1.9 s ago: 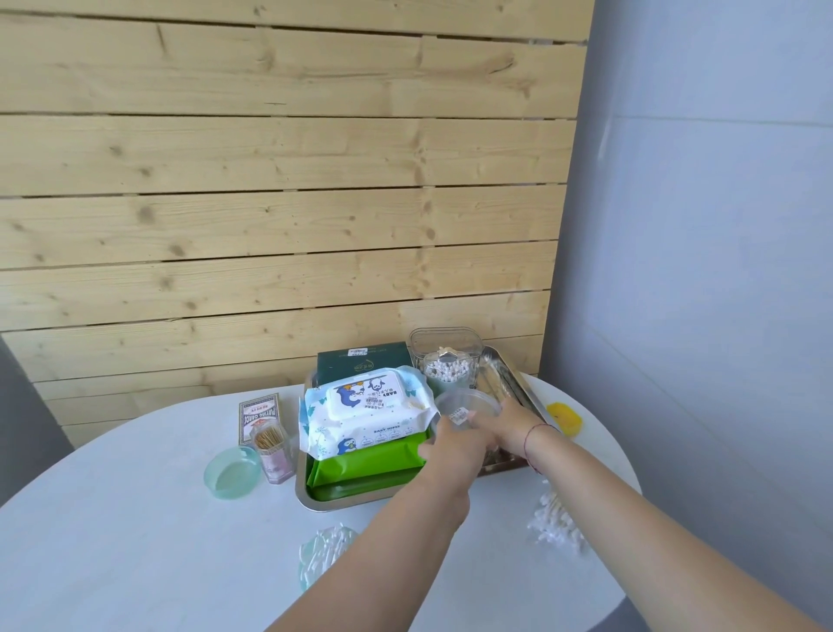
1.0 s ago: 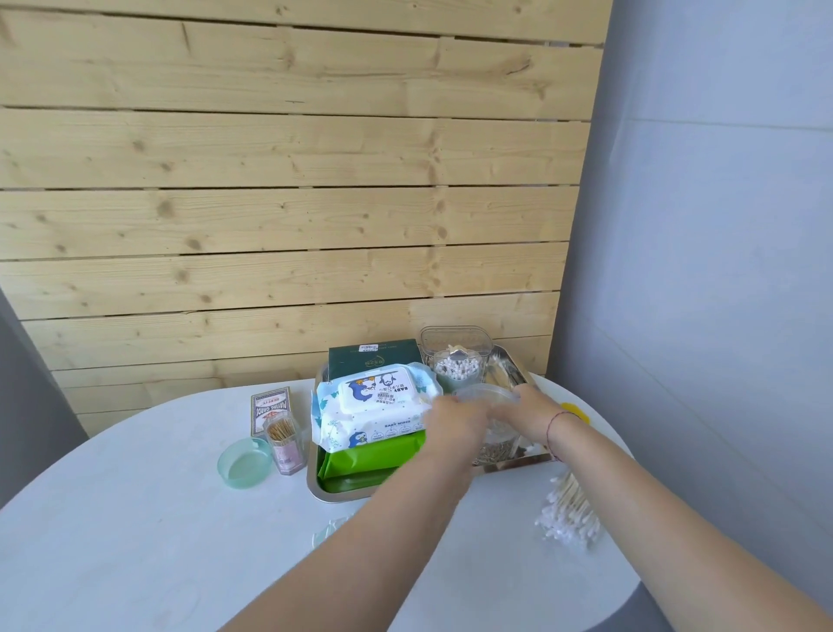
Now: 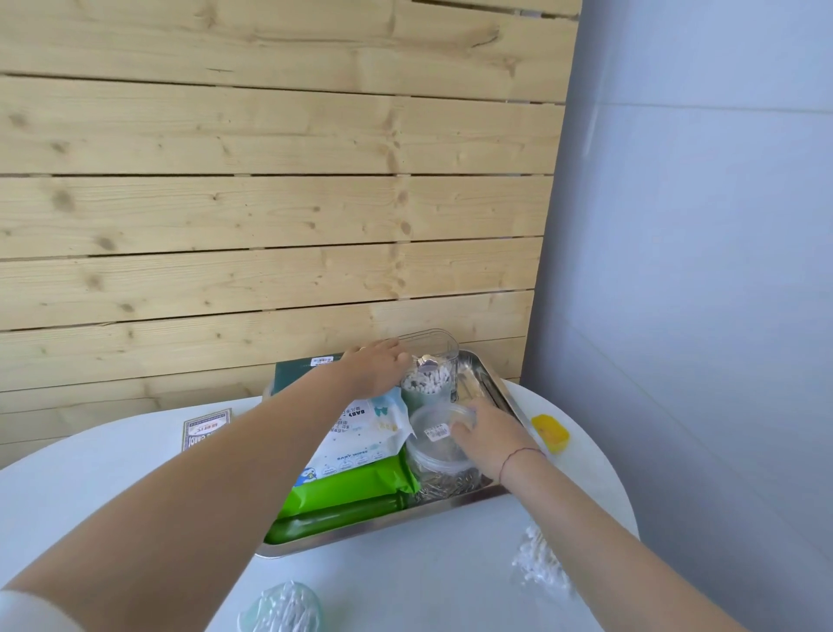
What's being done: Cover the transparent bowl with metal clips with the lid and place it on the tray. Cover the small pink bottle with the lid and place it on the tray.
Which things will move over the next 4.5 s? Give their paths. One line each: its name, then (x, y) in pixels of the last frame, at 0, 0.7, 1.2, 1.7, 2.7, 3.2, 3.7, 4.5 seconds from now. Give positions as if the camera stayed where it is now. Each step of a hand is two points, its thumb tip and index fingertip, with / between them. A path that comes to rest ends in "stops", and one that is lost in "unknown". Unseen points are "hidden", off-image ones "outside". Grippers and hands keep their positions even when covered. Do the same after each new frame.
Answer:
yellow lid with pink top: (549, 433) (549, 433) (549, 433) (545, 433) (196, 458) (109, 457) (127, 457) (432, 330)
small pink toothpick bottle: (217, 490) (217, 490) (217, 490) (217, 490) (205, 482) (135, 485) (142, 495) (427, 359)
left hand: (390, 352)/(393, 356) (393, 359)/(405, 357) (382, 365)/(398, 354) (295, 343)/(312, 324) (229, 504)/(210, 459) (177, 487)/(152, 452) (183, 495)/(165, 434) (464, 372)/(430, 310)
right hand: (455, 416)/(465, 393) (412, 438)/(449, 395) (436, 417)/(470, 381) (537, 447)/(513, 431) (196, 494)/(201, 430) (109, 482)/(162, 459) (105, 483)/(187, 451) (428, 299)/(411, 335)

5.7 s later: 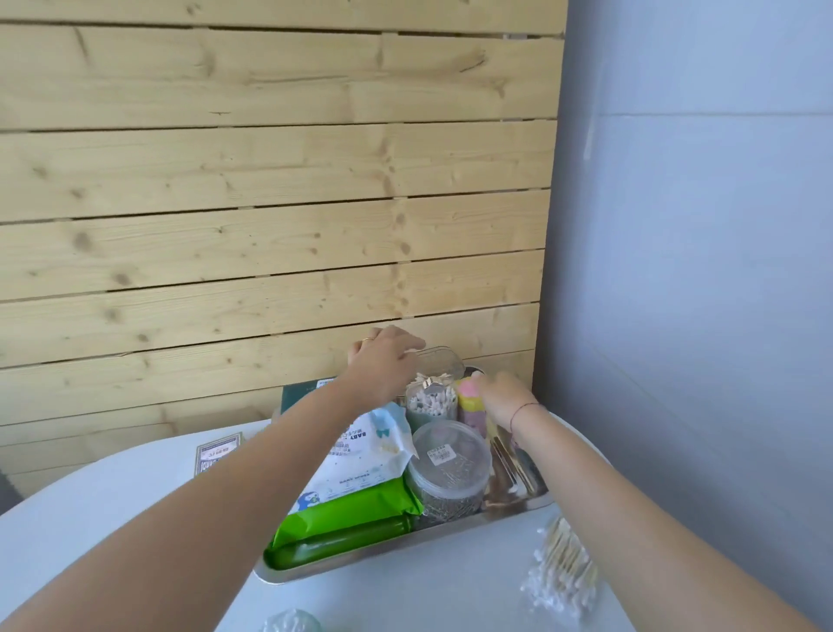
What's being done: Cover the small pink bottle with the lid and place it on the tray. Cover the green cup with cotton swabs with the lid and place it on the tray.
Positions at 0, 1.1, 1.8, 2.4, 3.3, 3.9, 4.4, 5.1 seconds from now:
translucent green lid: hidden (158, 539) (287, 587) (299, 616) (289, 623) outside (368, 542) (501, 393)
green cup of cotton swabs: (289, 624) (289, 624) outside outside outside outside (365, 588) (503, 427)
left hand: (415, 350)/(428, 343) (85, 579)/(86, 514) outside/(282, 620) outside/(294, 610) outside outside outside/(367, 554) (498, 437)/(501, 406)
right hand: (474, 371)/(487, 383) (142, 561)/(119, 522) outside/(269, 599) outside/(240, 602) outside/(249, 598) outside (301, 596)/(347, 510) (486, 420)/(498, 385)

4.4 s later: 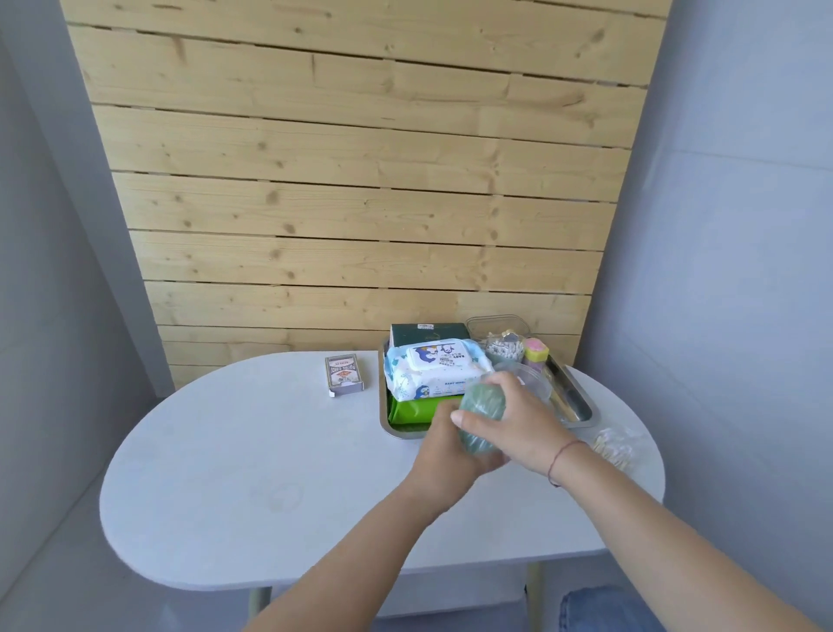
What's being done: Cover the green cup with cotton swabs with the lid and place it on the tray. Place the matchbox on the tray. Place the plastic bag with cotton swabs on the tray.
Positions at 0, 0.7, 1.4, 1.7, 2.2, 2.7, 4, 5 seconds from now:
translucent green lid: (484, 401) (565, 345) (556, 365) stops
green cup of cotton swabs: (479, 429) (562, 371) (552, 382) stops
printed matchbox: (344, 374) (344, 374) (344, 374) (344, 374) (341, 367) (325, 395) (429, 414) (428, 414)
plastic bag of cotton swabs: (612, 451) (612, 451) (612, 451) (612, 451) (612, 451) (612, 451) (612, 451) (588, 451)
left hand: (513, 451)/(484, 407) (564, 368)/(565, 353) (520, 334)/(546, 321) (366, 306)/(385, 290) (297, 387)/(298, 373) (320, 394)/(327, 403) (402, 399)/(395, 403) (573, 469)/(541, 445)
right hand: (454, 412)/(473, 381) (552, 361)/(562, 341) (546, 318)/(562, 305) (411, 299)/(412, 279) (329, 381)/(347, 363) (340, 405)/(320, 367) (468, 409)/(462, 401) (591, 452)/(597, 449)

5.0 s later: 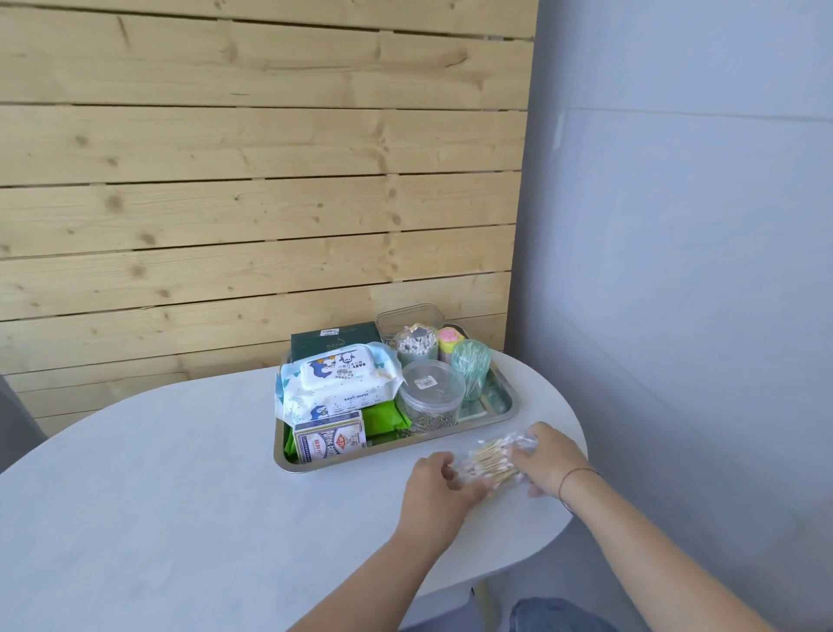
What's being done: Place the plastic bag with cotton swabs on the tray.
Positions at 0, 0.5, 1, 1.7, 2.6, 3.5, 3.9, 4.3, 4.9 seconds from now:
clear lidded bowl of metal clips: (431, 396) (431, 396) (431, 391) (456, 384) (446, 385) stops
translucent green lid: (471, 354) (471, 354) (466, 354) (457, 302) (417, 364) (406, 370) stops
green cup of cotton swabs: (470, 374) (470, 374) (466, 371) (448, 330) (417, 387) (408, 393) stops
plastic bag of cotton swabs: (492, 461) (426, 486) (385, 460) (385, 460) (385, 460) (385, 460) (385, 460) (405, 495) (419, 462)
left hand: (488, 475)/(458, 450) (416, 478)/(393, 439) (445, 407)/(404, 379) (480, 425)/(471, 402) (406, 432)/(415, 416) (408, 447)/(408, 428) (388, 488)/(379, 459) (412, 502)/(396, 483) (400, 469)/(397, 440)
right hand: (511, 448)/(519, 441) (473, 414)/(494, 431) (458, 375)/(467, 323) (439, 307)/(459, 281) (404, 379)/(418, 345) (400, 385)/(406, 345) (462, 420)/(476, 431) (447, 480)/(454, 460) (456, 456)/(452, 436)

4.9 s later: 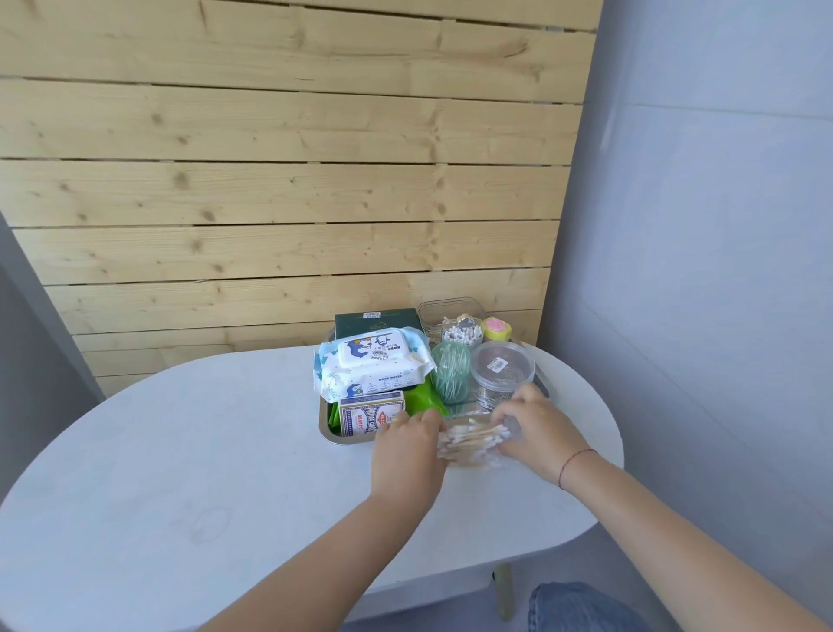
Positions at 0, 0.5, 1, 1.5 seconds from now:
plastic bag of cotton swabs: (472, 438) (468, 400) (458, 414) (441, 404)
left hand: (440, 448)/(439, 420) (454, 458)/(452, 404) (462, 443)/(450, 430) (442, 489)/(449, 429)
right hand: (494, 440)/(490, 422) (497, 407)/(490, 403) (478, 453)/(463, 412) (463, 473)/(456, 414)

